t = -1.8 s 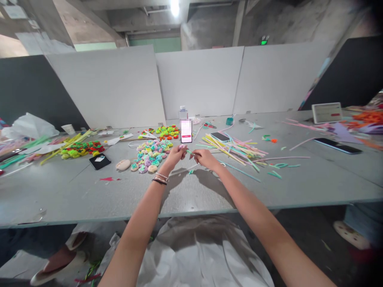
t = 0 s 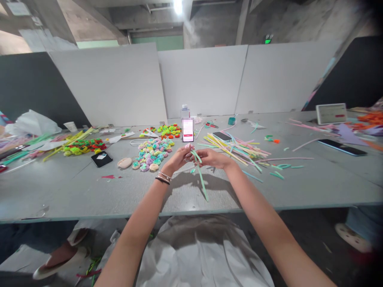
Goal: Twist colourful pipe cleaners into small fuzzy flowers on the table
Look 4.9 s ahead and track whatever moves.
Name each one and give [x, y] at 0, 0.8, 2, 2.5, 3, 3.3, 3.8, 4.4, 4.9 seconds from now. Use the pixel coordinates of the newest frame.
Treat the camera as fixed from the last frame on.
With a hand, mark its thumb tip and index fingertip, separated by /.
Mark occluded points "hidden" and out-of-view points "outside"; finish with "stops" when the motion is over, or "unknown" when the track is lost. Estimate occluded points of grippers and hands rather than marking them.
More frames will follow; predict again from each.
left hand: [192, 146]/[192, 152] [193, 147]/[194, 153] [198, 151]/[193, 158] [197, 146]/[196, 154] [196, 147]/[193, 155] [193, 146]/[192, 153] [191, 149]/[191, 153] stops
right hand: [197, 163]/[190, 159] [196, 156]/[196, 156] [194, 159]/[202, 159] [193, 155]/[197, 156] [194, 154]/[195, 154] [194, 153]/[195, 153] [190, 151]/[190, 155] stops

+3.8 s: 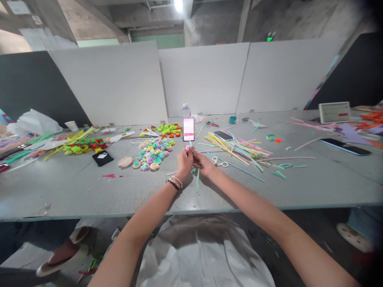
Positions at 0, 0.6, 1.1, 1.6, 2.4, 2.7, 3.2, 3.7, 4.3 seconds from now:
right hand: [191, 150]/[191, 154] [190, 149]/[188, 152] [190, 150]/[189, 152] [191, 151]/[190, 150] [193, 150]/[191, 150] [195, 149]/[192, 146] [192, 149]/[190, 142] [191, 154]/[190, 143] [192, 154]/[191, 149]

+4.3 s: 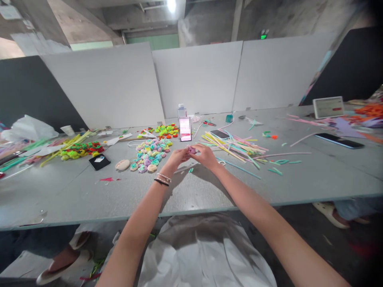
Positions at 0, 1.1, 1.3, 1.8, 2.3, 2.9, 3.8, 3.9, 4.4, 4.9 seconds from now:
pink-purple pipe cleaner flower with mint green strand: [191, 151] [183, 144] [185, 146] [188, 147] [189, 149] [191, 149] [188, 151] [188, 151] [187, 153] [186, 155]
left hand: [191, 147]/[193, 152] [186, 145]/[184, 140] [189, 146]/[187, 144] [191, 147]/[192, 147] [191, 148]/[193, 149] [191, 147]/[192, 149] [193, 150]/[195, 151] [193, 150]/[195, 152] [190, 149]/[188, 153] [190, 151]/[187, 155]
right hand: [188, 154]/[187, 149] [202, 141]/[201, 141] [201, 141]/[200, 137] [193, 147]/[189, 144] [193, 149]/[188, 147] [190, 148]/[190, 145] [194, 146]/[192, 146] [194, 147]/[191, 147] [190, 150]/[191, 151] [189, 152]/[190, 153]

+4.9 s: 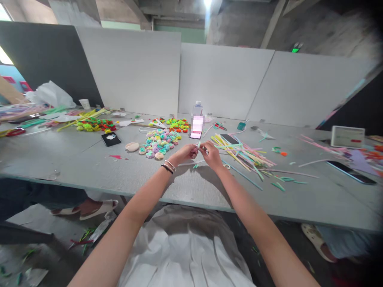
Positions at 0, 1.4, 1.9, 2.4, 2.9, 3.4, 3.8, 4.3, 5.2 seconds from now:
pink-purple pipe cleaner flower with mint green strand: [196, 150] [198, 145] [194, 144] [184, 138] [183, 139] [184, 140] [185, 142] [190, 145] [191, 145]
white-handled scissors: [226, 166] [226, 166] [226, 166] [226, 166] [211, 161] [211, 166] [209, 149] [203, 161] [197, 166]
left hand: [200, 147]/[196, 150] [200, 145]/[200, 145] [197, 142]/[196, 144] [187, 136]/[187, 136] [187, 138]/[187, 137] [187, 139]/[187, 138] [189, 141]/[188, 139] [194, 143]/[194, 145] [192, 144]/[193, 146]
right hand: [200, 148]/[200, 150] [201, 148]/[204, 152] [202, 145]/[201, 148] [217, 154]/[212, 150] [211, 159]/[209, 155] [207, 159]/[206, 160] [212, 142]/[213, 141] [205, 149]/[206, 148] [199, 161]/[198, 160]

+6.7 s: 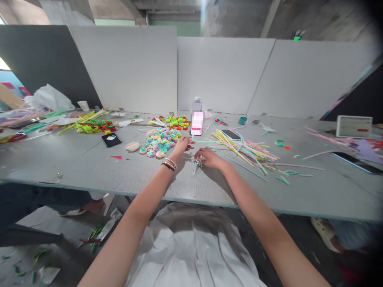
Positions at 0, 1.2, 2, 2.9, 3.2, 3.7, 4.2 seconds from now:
pink-purple pipe cleaner flower with mint green strand: hidden [186, 139] [194, 140] [195, 143] [195, 143] [192, 141] hidden
white-handled scissors: [197, 163] [199, 147] [201, 148] [201, 149] [201, 149] [205, 145] [201, 158]
right hand: [202, 160]/[195, 159] [198, 153]/[202, 147] [199, 151]/[204, 152] [201, 150]/[202, 153] [201, 150]/[202, 154] [200, 146]/[202, 146] [202, 157]/[204, 148]

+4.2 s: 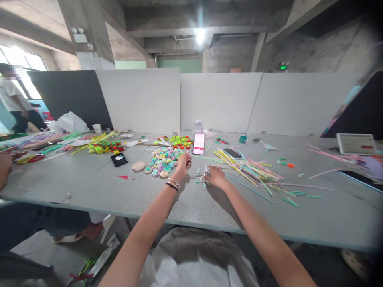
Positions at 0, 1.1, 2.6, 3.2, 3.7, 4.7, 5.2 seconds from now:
right hand: [205, 176]/[207, 167] [205, 165]/[203, 163] [203, 166]/[203, 155] [203, 165]/[201, 159] stops

